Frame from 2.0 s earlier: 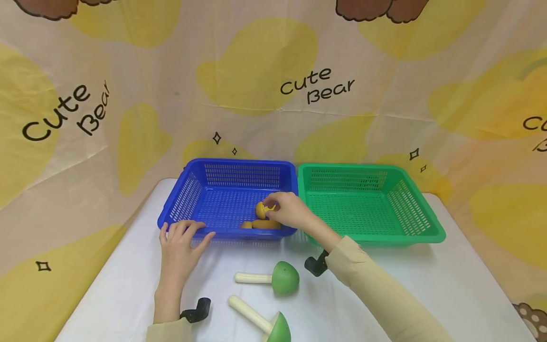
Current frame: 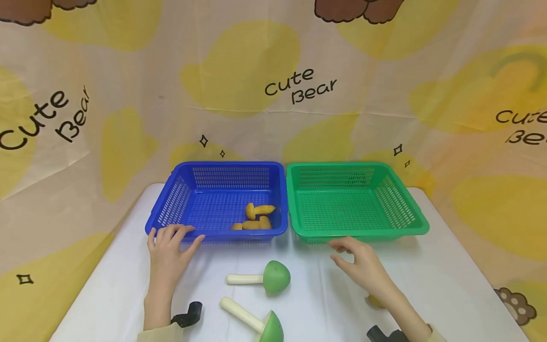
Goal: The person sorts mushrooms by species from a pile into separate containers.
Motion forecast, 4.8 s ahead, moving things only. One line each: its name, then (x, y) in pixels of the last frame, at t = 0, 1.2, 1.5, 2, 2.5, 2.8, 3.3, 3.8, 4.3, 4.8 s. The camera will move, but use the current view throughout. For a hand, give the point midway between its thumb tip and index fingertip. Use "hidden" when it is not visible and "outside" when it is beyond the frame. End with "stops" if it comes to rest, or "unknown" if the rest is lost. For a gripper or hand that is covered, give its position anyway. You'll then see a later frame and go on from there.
yellow toy mushroom with wide cap: (374, 300) (376, 288) (376, 288) (376, 286) (376, 288) (375, 286) (371, 277) (362, 269) (350, 257) (329, 236)
right hand: (328, 251) (364, 280) (365, 281) (366, 279) (367, 280) (367, 279) (362, 270) (353, 260) (340, 249) (319, 230)

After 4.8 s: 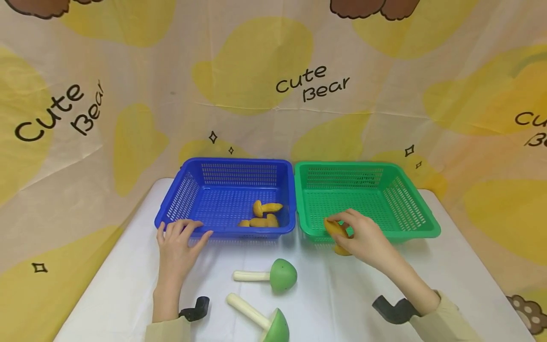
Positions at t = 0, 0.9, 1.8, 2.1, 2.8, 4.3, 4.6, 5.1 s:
yellow toy mushroom with wide cap: (338, 237) (286, 205) (252, 201) (248, 202) (245, 201) (245, 210) stops
left hand: (203, 231) (203, 230) (203, 230) (203, 230) (203, 231) (202, 231) (206, 230) (233, 238)
right hand: (328, 230) (275, 200) (245, 197) (242, 198) (237, 197) (269, 198) (282, 199) (308, 207)

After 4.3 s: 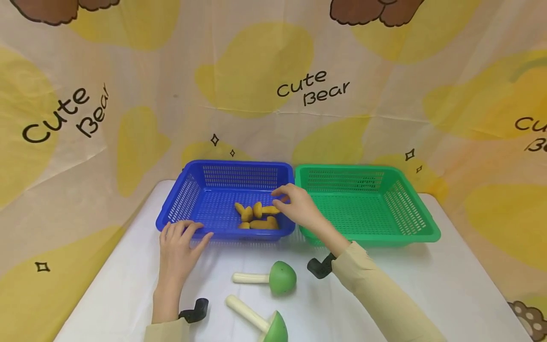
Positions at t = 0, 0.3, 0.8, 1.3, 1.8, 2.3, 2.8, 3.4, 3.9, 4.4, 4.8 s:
round-capped green mushroom with white stem: (271, 278) (271, 278) (271, 278) (271, 278) (271, 278) (271, 278) (271, 277) (271, 277) (272, 276) (285, 267) (303, 257)
left hand: (202, 232) (207, 231) (232, 239) (262, 258) (273, 275) (275, 282) (275, 279) (276, 277) (276, 277) (289, 270) (308, 260)
right hand: (269, 200) (282, 201) (307, 210) (331, 223) (356, 232) (380, 232) (394, 235) (397, 239) stops

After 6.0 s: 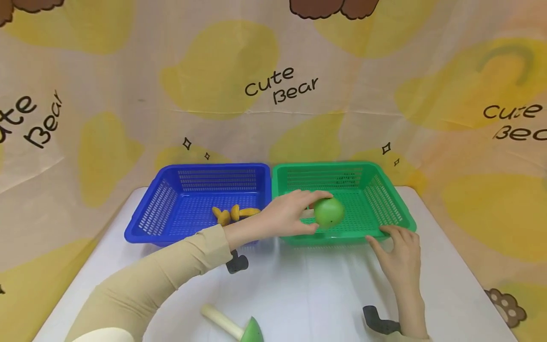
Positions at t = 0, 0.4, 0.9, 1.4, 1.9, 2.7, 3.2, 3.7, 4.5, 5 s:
round-capped green mushroom with white stem: (316, 213) (324, 209) (328, 204) (329, 211) (327, 217) (317, 224) stops
left hand: (321, 213) (328, 210) (331, 205) (331, 212) (331, 213) (331, 221) (327, 235) (311, 265) (274, 301) (250, 304)

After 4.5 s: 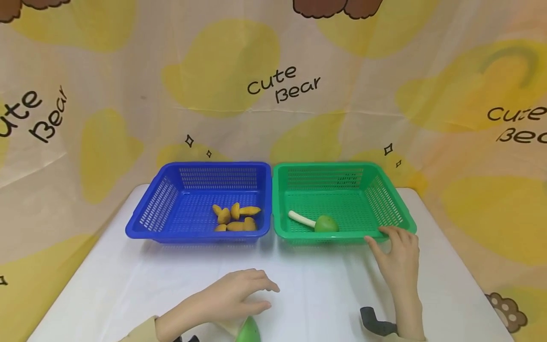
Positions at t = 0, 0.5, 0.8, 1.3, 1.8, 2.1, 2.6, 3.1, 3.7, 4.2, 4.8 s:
wide-capped green mushroom with white stem: (237, 331) (237, 331) (237, 331) (234, 330) (237, 327) (240, 317) (254, 303) (272, 283) (295, 260) (313, 237) (326, 209)
left hand: (272, 299) (247, 302) (238, 312) (228, 330) (231, 327) (235, 319) (246, 302) (264, 284) (287, 260) (304, 236) (317, 209)

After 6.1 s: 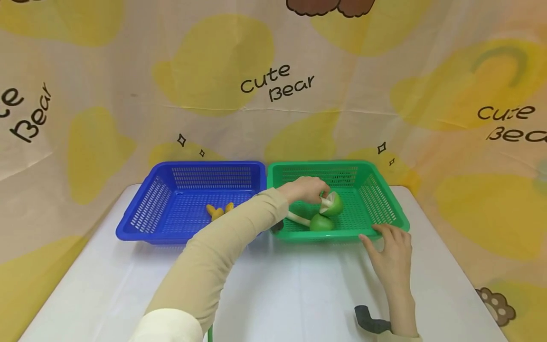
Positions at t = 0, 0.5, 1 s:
wide-capped green mushroom with white stem: (326, 202) (321, 199) (318, 194)

